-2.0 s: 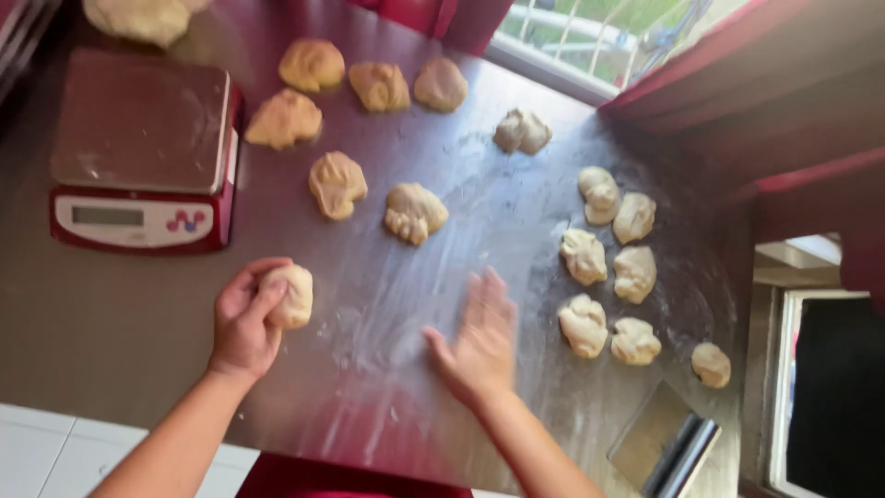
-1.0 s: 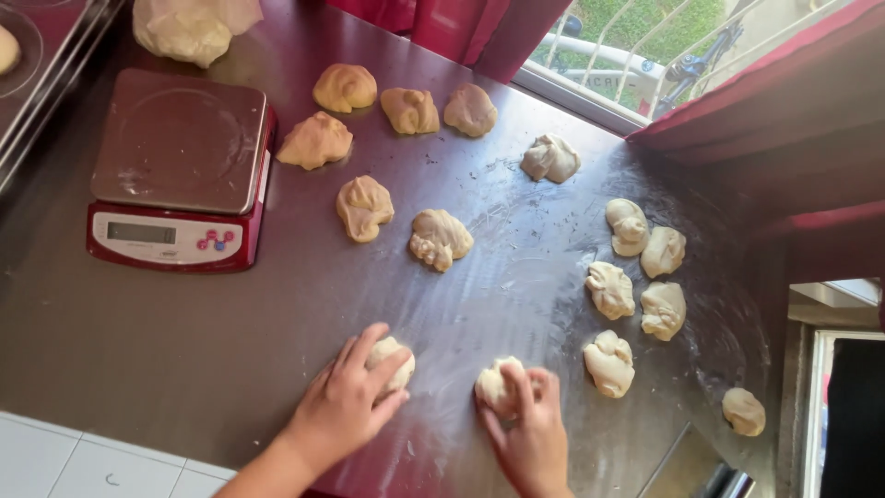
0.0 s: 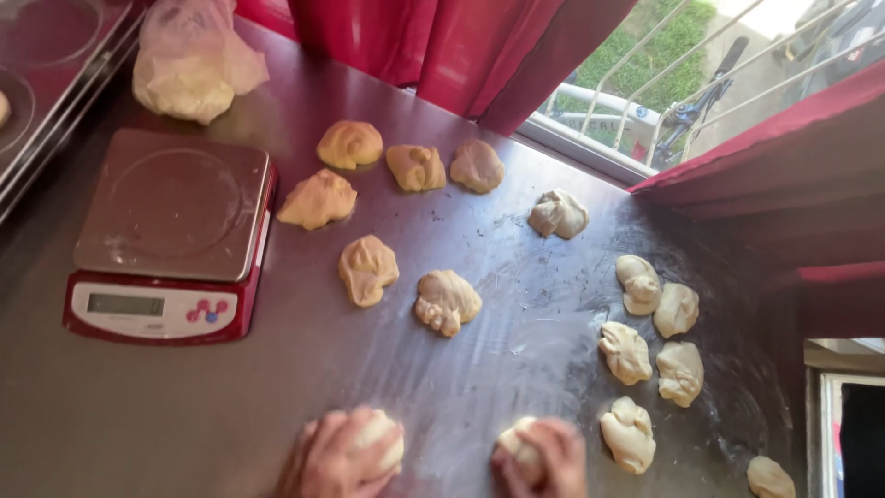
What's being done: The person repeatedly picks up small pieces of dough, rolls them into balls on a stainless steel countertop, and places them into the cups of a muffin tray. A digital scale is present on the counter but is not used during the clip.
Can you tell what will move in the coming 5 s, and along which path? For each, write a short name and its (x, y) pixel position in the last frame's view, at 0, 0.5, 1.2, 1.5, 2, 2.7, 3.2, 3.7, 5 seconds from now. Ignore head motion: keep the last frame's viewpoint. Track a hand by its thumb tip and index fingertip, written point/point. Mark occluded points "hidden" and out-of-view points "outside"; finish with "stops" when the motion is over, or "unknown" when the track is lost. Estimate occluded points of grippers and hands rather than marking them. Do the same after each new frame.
small dough ball: (376, 443) (394, 378) (382, 436) (395, 428) (387, 411) (385, 437) (397, 398) hidden (401, 420)
small dough ball: (524, 447) (531, 386) (522, 439) (501, 448) (531, 415) (504, 453) (527, 411) (502, 400) (530, 441)
left hand: (399, 451)/(404, 421) (420, 408)/(422, 379) (400, 445)/(409, 415) (421, 448)/(425, 424) (409, 427)/(414, 397) (399, 449)/(407, 422) (409, 429)/(415, 387) (445, 411)/(446, 384) (410, 443)/(425, 411)
right hand: (492, 438)/(513, 419) (503, 384)/(532, 366) (497, 435)/(522, 411) (470, 452)/(495, 424) (500, 419)/(528, 396) (478, 451)/(499, 425) (492, 418)/(516, 398) (480, 399)/(499, 384) (494, 439)/(525, 415)

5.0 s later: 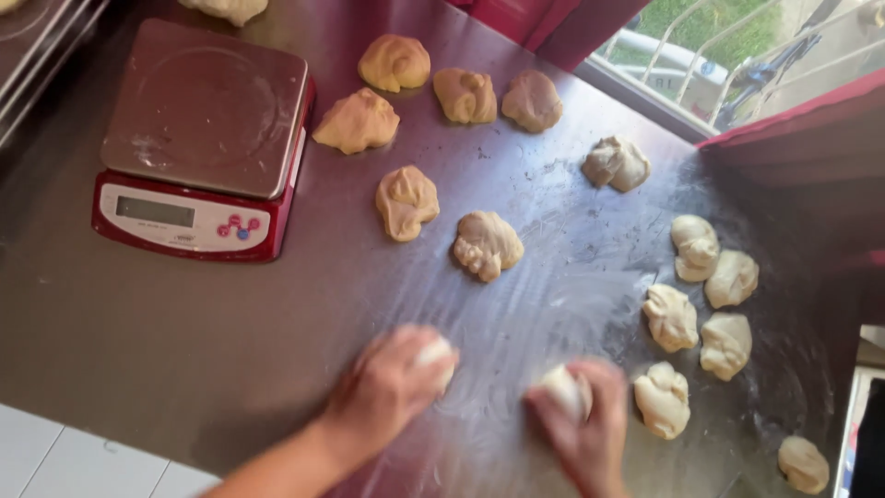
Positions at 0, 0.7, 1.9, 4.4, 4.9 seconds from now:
small dough ball: (434, 358) (437, 354) (451, 319) hidden outside
small dough ball: (564, 393) (543, 401) (562, 351) hidden outside
left hand: (441, 382)/(460, 351) (451, 378)/(459, 358) (467, 353)/(484, 323) (198, 214)/(213, 178) outside
right hand: (525, 388)/(561, 367) (516, 396)/(535, 376) (524, 358)/(554, 332) unknown

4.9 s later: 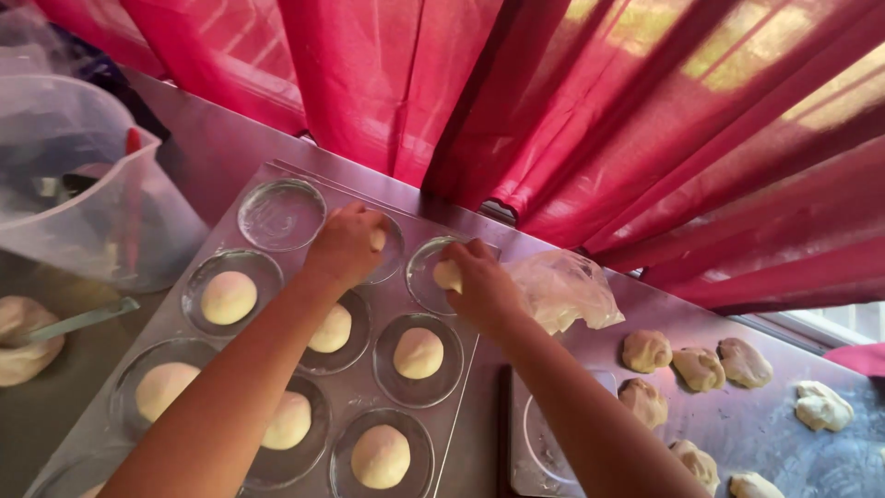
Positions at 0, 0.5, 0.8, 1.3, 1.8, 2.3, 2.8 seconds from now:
left hand: (376, 250)/(384, 229) (368, 265)/(363, 214) (377, 291)/(370, 241) (374, 281)/(368, 230) (382, 287)/(373, 237) (376, 275)/(368, 231) (390, 281)/(384, 232)
right hand: (450, 294)/(446, 258) (446, 307)/(454, 252) (426, 321)/(445, 264) stops

